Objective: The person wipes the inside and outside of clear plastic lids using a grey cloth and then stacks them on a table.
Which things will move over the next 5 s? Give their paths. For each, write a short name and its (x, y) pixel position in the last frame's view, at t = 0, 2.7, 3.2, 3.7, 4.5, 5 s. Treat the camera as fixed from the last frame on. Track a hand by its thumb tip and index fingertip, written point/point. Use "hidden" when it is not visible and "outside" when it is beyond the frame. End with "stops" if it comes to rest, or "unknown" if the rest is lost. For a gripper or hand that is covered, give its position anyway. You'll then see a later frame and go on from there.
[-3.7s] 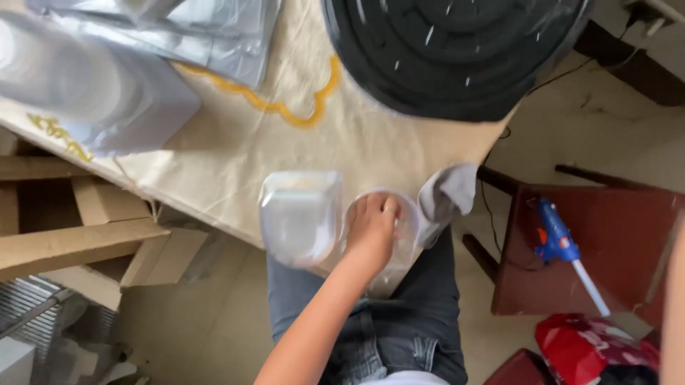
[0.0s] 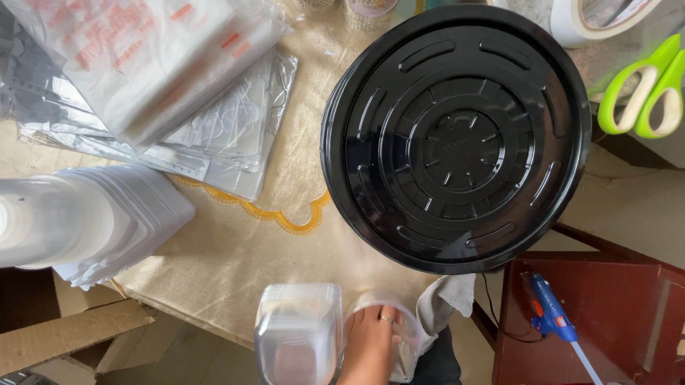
grey cloth: (446, 299) (446, 299) (446, 299) (474, 313) (442, 376) outside
clear plastic lid: (383, 334) (376, 335) outside outside (412, 359) outside
left hand: (395, 342)/(396, 318) (393, 350)/(385, 338) outside outside outside/(419, 380) outside

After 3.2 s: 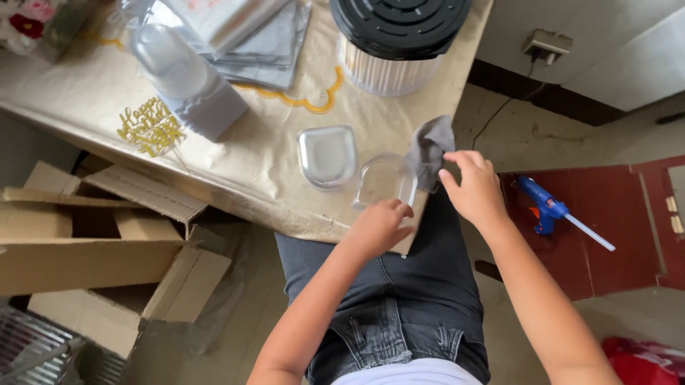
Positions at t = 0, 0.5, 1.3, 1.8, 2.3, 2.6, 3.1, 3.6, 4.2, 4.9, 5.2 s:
grey cloth: (431, 148) (450, 149) (438, 236) (426, 250) (416, 256) (416, 258) (426, 247) (416, 251) (416, 251) (416, 240) (413, 243)
clear plastic lid: (386, 183) (404, 180) (399, 140) (426, 196) (420, 201) (421, 202) (440, 205) (433, 203) (402, 128) (398, 144) (398, 144)
stack of clear plastic lids: (326, 156) (326, 156) (326, 156) (326, 156) (326, 156) (326, 156) (326, 156) (326, 156) (326, 156) (326, 156) (343, 158)
left hand: (408, 224)/(407, 212) (394, 210)/(399, 207) (398, 179)/(408, 167) (419, 206)/(423, 186) (417, 207)/(426, 190) (416, 205)/(428, 192) (417, 200)/(422, 196) (415, 202)/(426, 198) (402, 166)/(415, 153) (360, 194)/(358, 155) (369, 187)/(335, 136)
right hand: (442, 174)/(447, 157) (443, 172)/(443, 161) (460, 225)/(452, 226) (469, 217)/(438, 184) (446, 220)/(429, 191) (448, 219)/(430, 194) (431, 238)/(469, 191) (430, 236)/(457, 194) (409, 252)/(437, 215) (420, 235)/(424, 227) (423, 241)/(420, 235)

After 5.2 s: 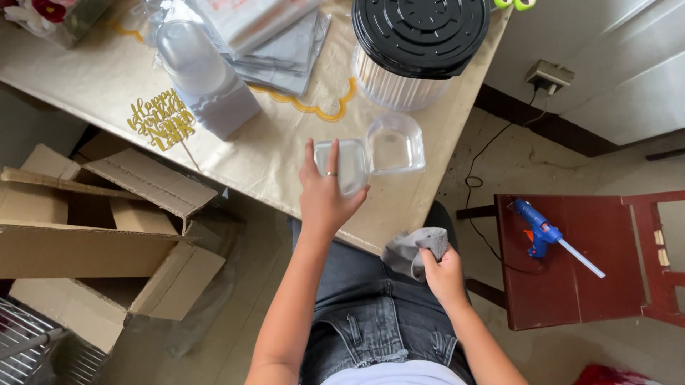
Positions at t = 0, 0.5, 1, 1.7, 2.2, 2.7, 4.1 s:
grey cloth: (412, 250) (403, 245) (362, 225) (383, 268) (390, 276) (431, 266) (418, 247)
stack of clear plastic lids: (341, 166) (286, 186) (281, 209) (361, 223) (374, 212) (398, 220) (376, 201)
stack of small square containers: hidden (343, 173) (331, 164) (316, 150) stops
left hand: (367, 191)/(333, 141) (277, 195)/(263, 179) (273, 217)/(254, 198) (362, 249)/(313, 203) (375, 232)/(334, 194) (394, 266)/(367, 193) (394, 242)/(350, 178)
right hand: (423, 247)/(419, 241) (408, 250)/(405, 234) (348, 207)/(358, 172) (392, 237)/(379, 234) (408, 243)/(396, 238) (443, 211)/(423, 209) (414, 224)/(415, 218)

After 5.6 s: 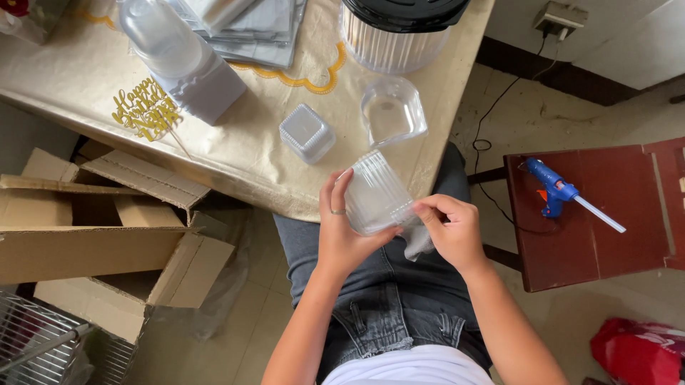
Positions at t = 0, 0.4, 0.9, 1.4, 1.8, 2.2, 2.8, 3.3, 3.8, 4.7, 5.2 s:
grey cloth: (417, 241) (417, 235) (414, 238) (403, 239) (404, 243) (404, 241) (404, 238) (400, 235) (403, 232) (428, 228) (427, 230)
stack of clear plastic lids: (377, 194) (377, 191) (373, 190) (365, 190) (367, 190) (367, 189) (367, 189) (363, 189) (366, 189) (407, 179) (407, 179)
clear plastic lid: hidden hidden hidden hidden hidden hidden hidden hidden hidden (298, 179) (304, 132)
left hand: (397, 231)/(348, 170) (395, 229)/(350, 166) (392, 228)/(344, 167) (382, 225)/(336, 167) (383, 226)/(337, 167) (383, 224)/(335, 166) (382, 223)/(336, 165) (378, 221)/(335, 167) (378, 224)/(334, 166) (347, 198)/(277, 154) (330, 156)/(299, 102)
right hand: (416, 206)/(417, 206) (416, 202)/(420, 203) (410, 206)/(413, 204) (406, 199)/(401, 200) (411, 198)/(401, 204) (412, 193)/(399, 202) (410, 192)/(401, 202) (400, 199)/(398, 194) (407, 193)/(406, 194) (444, 183)/(438, 188) (445, 186)/(438, 190)

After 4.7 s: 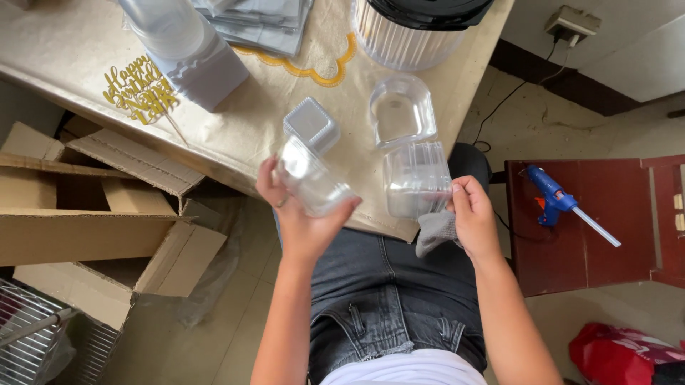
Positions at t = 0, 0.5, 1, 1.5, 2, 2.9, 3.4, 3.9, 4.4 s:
grey cloth: (435, 231) (433, 233) (431, 236) (428, 264) (422, 268) (423, 269) (416, 258) (418, 253) (415, 252)
stack of clear plastic lids: (416, 180) (416, 180) (412, 182) (406, 208) (404, 211) (403, 215) (401, 195) (400, 190) (398, 191)
clear plastic lid: (312, 179) (316, 126) (307, 134) stops
left hand: (359, 199)/(290, 150) (339, 152)/(312, 94) (388, 177)/(365, 131) (413, 253)/(415, 180) (408, 253)/(413, 189) (413, 247)/(400, 182) (414, 229)/(390, 160) (413, 230)/(392, 179) (408, 211)/(391, 178)
right hand: (454, 187)/(448, 191) (454, 189)/(447, 194) (444, 195)/(438, 198) (423, 219)/(420, 223) (410, 229)/(410, 233) (407, 230)/(410, 233) (410, 215)/(411, 220) (416, 209)/(415, 213) (415, 209)/(412, 210)

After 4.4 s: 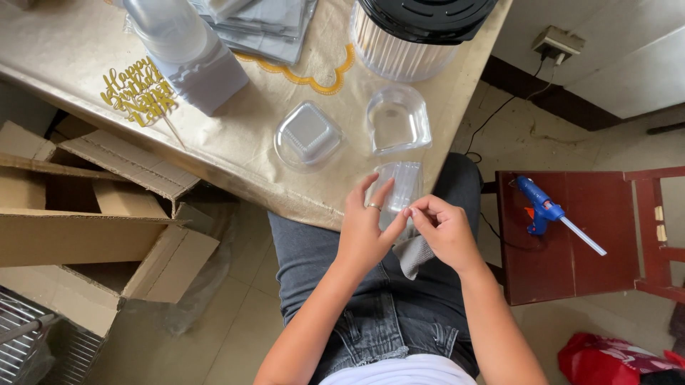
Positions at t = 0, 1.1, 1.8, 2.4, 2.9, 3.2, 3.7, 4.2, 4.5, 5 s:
grey cloth: (412, 255) (409, 259) (411, 251) (406, 255) (405, 254) (401, 250) (401, 240) (383, 225) (368, 226) (377, 235)
stack of clear plastic lids: (396, 194) (398, 191) (406, 191) (401, 190) (400, 188) (399, 186) (403, 179) (402, 170) (388, 172) (368, 178)
left hand: (406, 214)/(390, 181) (399, 213)/(394, 190) (408, 208)/(400, 181) (398, 208)/(389, 176) (396, 209)/(389, 184) (396, 207)/(385, 180) (395, 194)/(386, 175) (374, 175)/(369, 168) (353, 179)/(351, 172) (357, 200)/(344, 173)
right hand: (412, 212)/(409, 214) (408, 215)/(404, 217) (414, 207)/(409, 206) (405, 209)/(404, 210) (404, 212)/(407, 217) (400, 209)/(403, 213) (402, 195)/(404, 196) (380, 176)/(382, 180) (358, 180)/(361, 182) (364, 190)/(365, 194)

